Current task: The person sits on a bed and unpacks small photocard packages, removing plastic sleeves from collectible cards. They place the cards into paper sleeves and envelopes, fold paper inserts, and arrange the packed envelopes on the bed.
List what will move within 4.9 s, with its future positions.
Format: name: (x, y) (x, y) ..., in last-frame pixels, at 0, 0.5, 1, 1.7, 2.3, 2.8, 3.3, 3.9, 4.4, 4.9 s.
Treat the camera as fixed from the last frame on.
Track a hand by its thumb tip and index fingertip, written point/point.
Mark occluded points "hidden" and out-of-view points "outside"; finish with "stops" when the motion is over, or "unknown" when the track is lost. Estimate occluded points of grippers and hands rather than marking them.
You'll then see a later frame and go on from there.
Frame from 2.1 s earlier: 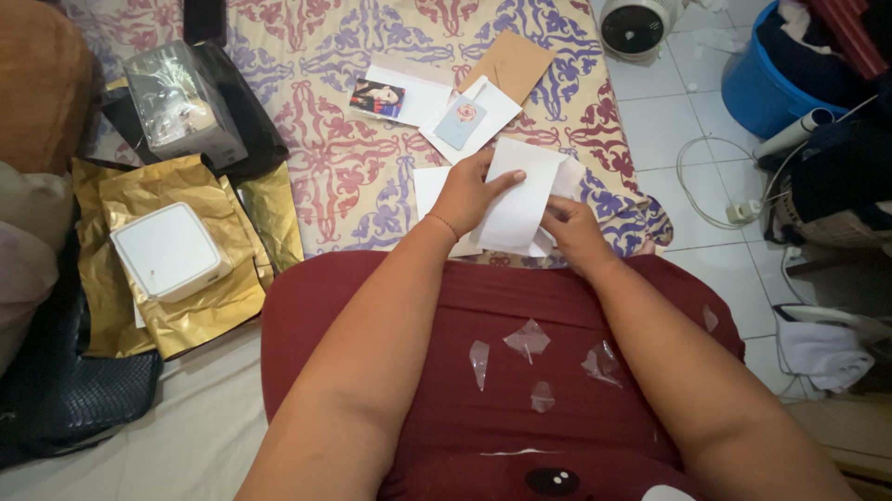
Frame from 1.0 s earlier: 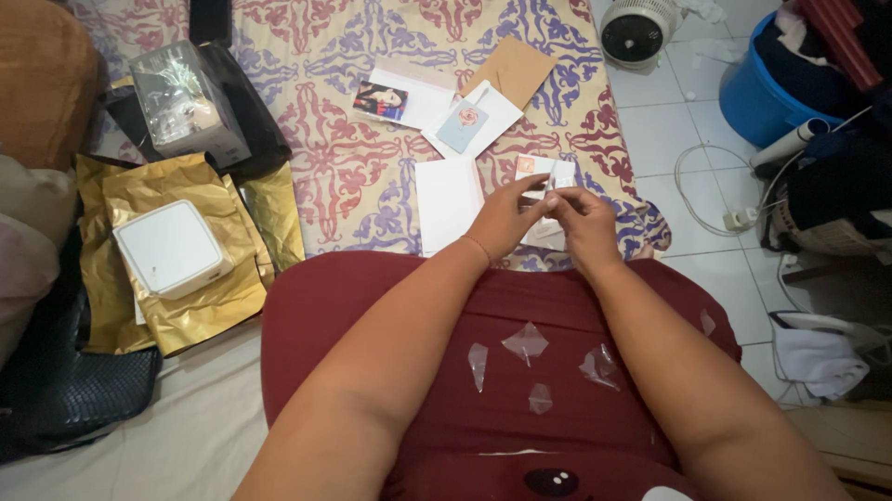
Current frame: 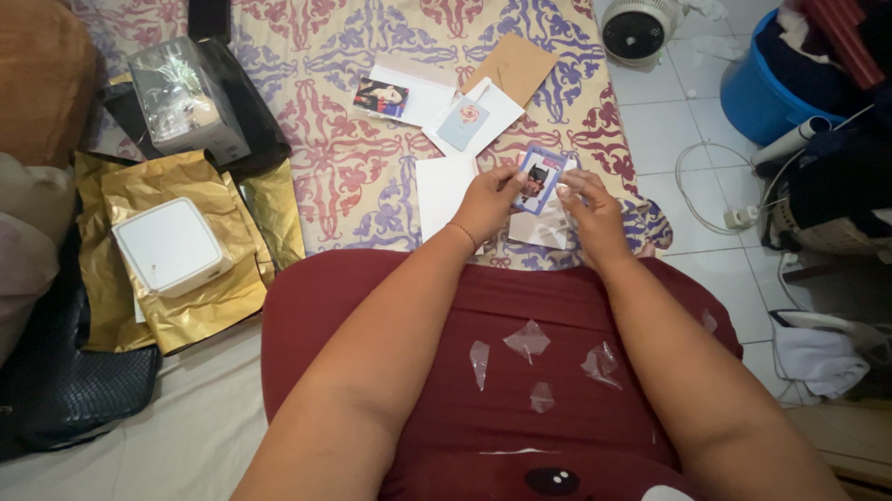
white envelope with long flap: (443, 193) (443, 193) (443, 193) (443, 193) (443, 193) (443, 193) (460, 208) (453, 208) (421, 172) (346, 141)
purple-bordered photocard: (538, 180) (544, 185) (541, 184) (576, 172) (550, 184) (366, 152) (363, 183) stops
clear plastic card sleeve: (562, 185) (553, 188) (544, 184) (526, 151) (544, 231) (553, 226) (551, 227) (550, 227) (547, 228) hidden
left hand: (523, 176)/(533, 179) (532, 181)/(543, 185) (526, 183)/(531, 188) (509, 158)/(514, 158) (538, 182)/(548, 180) (377, 158)/(332, 139) (470, 181)/(443, 176) (453, 211)/(415, 150) (413, 165)/(341, 93) (447, 201)/(426, 152)
right hand: (562, 194)/(559, 182) (565, 194)/(562, 192) (561, 199)/(553, 192) (590, 179)/(584, 177) (569, 189)/(569, 190) (570, 184)/(565, 181) (563, 192)/(557, 189) (555, 198)/(549, 195) (549, 203)/(544, 200) (519, 250)/(503, 233)

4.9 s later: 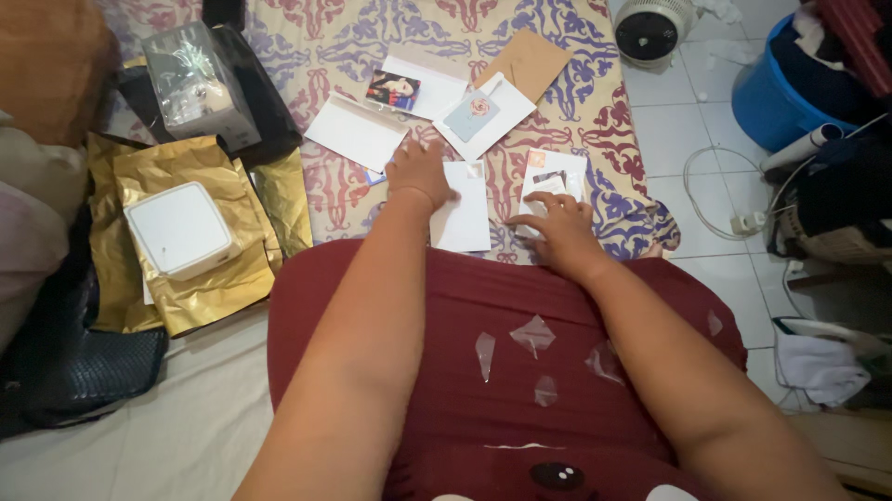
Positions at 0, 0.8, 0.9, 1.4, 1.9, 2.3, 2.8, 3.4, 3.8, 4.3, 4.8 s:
white envelope with pale stamp: (461, 209) (535, 172) (533, 179) (537, 171) (550, 167) (549, 169) (519, 152) (524, 183) (505, 187) (504, 185) (456, 191)
purple-bordered photocard with dark portrait side: hidden hidden hidden hidden hidden hidden (601, 163) (531, 191) (513, 195) (524, 192) (543, 170)
left hand: (454, 196)/(434, 146) (515, 151)/(483, 144) (536, 168)/(519, 159) (517, 194)/(515, 158) (518, 192)/(525, 157) (512, 190)/(521, 156) (487, 152)/(486, 156) (521, 195)/(512, 163) (499, 199)/(494, 174) (504, 199)/(492, 169) (545, 185)/(537, 155)
right hand: (524, 247)/(509, 230) (547, 201)/(562, 193) (537, 206)/(548, 196) (551, 197)/(560, 169) (582, 189)/(605, 163) (567, 197)/(558, 188) (612, 173)/(604, 167) (559, 194)/(555, 194) (545, 206)/(539, 204) (538, 214)/(537, 209) (549, 203)/(549, 202)

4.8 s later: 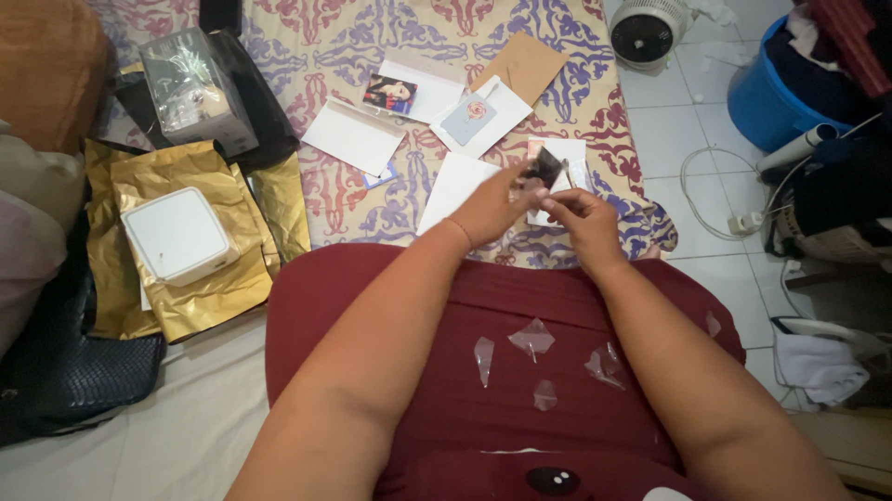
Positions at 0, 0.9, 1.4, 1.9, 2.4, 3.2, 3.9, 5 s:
white envelope with pale stamp: (453, 191) (453, 191) (453, 191) (453, 191) (453, 191) (456, 200) (416, 200) (416, 200)
purple-bordered photocard with dark portrait side: (541, 173) (528, 170) (547, 185) (612, 163) (540, 191) (462, 206) (420, 213) (420, 213)
clear plastic card sleeve: hidden (559, 173) (565, 191) (512, 162) (545, 180) (591, 205) hidden (546, 189)
left hand: (543, 187)/(534, 157) (515, 169)/(519, 161) (532, 186)/(534, 186) (500, 152)/(515, 153) (532, 181)/(534, 194) (497, 237)/(500, 179) (507, 207)/(494, 153) (539, 184)/(520, 195)
right hand: (546, 206)/(547, 204) (565, 196)/(556, 185) (562, 199)/(559, 193) (618, 176)/(607, 165) (556, 198)/(555, 199) (589, 187)/(608, 174) (619, 177)/(629, 160) (544, 206)/(542, 191)

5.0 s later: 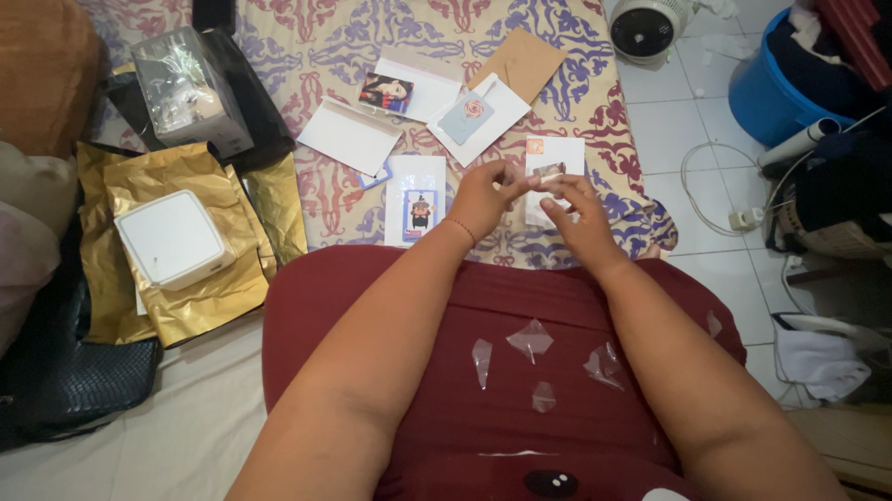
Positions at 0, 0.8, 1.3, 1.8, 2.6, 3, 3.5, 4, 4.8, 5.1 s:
purple-bordered photocard with text side: (551, 188) (551, 188) (550, 192) (548, 192) (565, 180) (555, 183) (571, 181) (565, 180) stops
clear plastic card sleeve: (545, 188) (540, 180) (505, 181) (506, 181) (508, 177) (513, 175) (509, 177) hidden hidden hidden
left hand: (537, 183)/(519, 194) (524, 166)/(519, 160) (509, 167)/(506, 167) (515, 171)/(507, 172) (510, 165)/(506, 166) (515, 165)/(513, 165) (515, 164)/(514, 165) (523, 191)/(518, 193) stops
right hand: (543, 205)/(540, 189) (560, 190)/(545, 174) (544, 209)/(569, 190) (537, 218)/(569, 193) (577, 187)/(578, 167) (572, 187)/(576, 176) (575, 191)/(582, 177) (570, 191)/(572, 167) (564, 198)/(563, 172) (570, 194)/(572, 171)

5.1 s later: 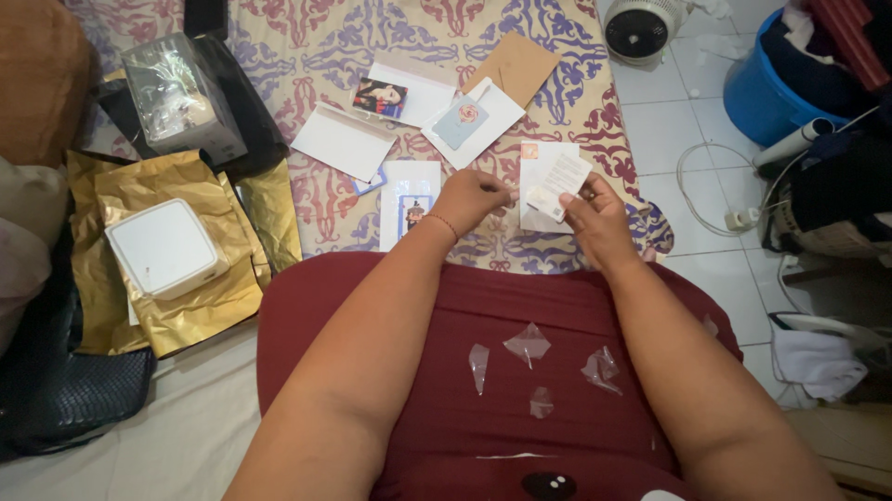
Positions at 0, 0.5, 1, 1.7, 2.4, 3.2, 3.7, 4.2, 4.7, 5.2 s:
purple-bordered photocard with text side: (559, 185) (539, 208) (541, 206) (533, 211) (531, 211) (516, 229) (536, 208) (538, 211) (530, 223) (534, 219)
left hand: (515, 197)/(509, 201) (514, 196)/(514, 199) (519, 199)/(517, 204) (525, 204)/(514, 209) (527, 208)/(519, 209) (523, 190)/(526, 196) (522, 183)/(521, 186) (532, 198)/(533, 153) (525, 200)/(522, 128) (519, 190)/(507, 183)
right hand: (566, 197)/(568, 174) (548, 220)/(542, 196) (550, 217)/(544, 192) (550, 214)/(544, 192) (562, 194)/(542, 193) (535, 230)/(540, 217) (554, 201)/(549, 198) (560, 197)/(560, 193) (550, 204)/(546, 207) (554, 206)/(556, 208)

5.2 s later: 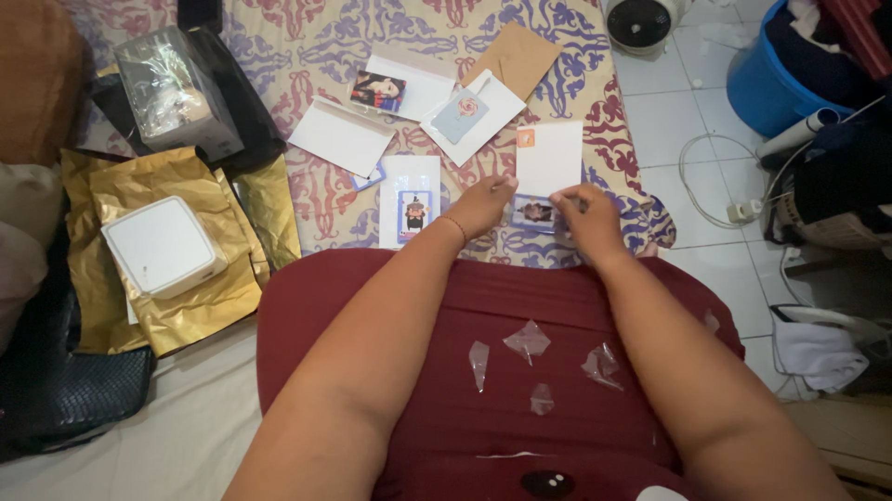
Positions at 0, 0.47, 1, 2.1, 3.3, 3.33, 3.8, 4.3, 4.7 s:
white envelope with orange stamp: (549, 164) (527, 155) (516, 193) (510, 205) (514, 232) (511, 232) (500, 227) (524, 209) (533, 226)
left hand: (519, 184)/(507, 177) (511, 173)/(511, 160) (510, 174)/(505, 142) (501, 166)/(497, 158) (513, 178)/(516, 151) (513, 177)/(516, 152) (509, 171)/(519, 141) (499, 139)/(508, 139) (499, 175)/(514, 167)
right hand: (555, 200)/(557, 202) (525, 209)/(526, 200) (543, 200)/(539, 199) (565, 186)/(564, 184) (554, 207)/(553, 199) (551, 211)/(550, 202) (541, 216)/(538, 216) (552, 203)/(559, 178) (559, 198)/(562, 191)

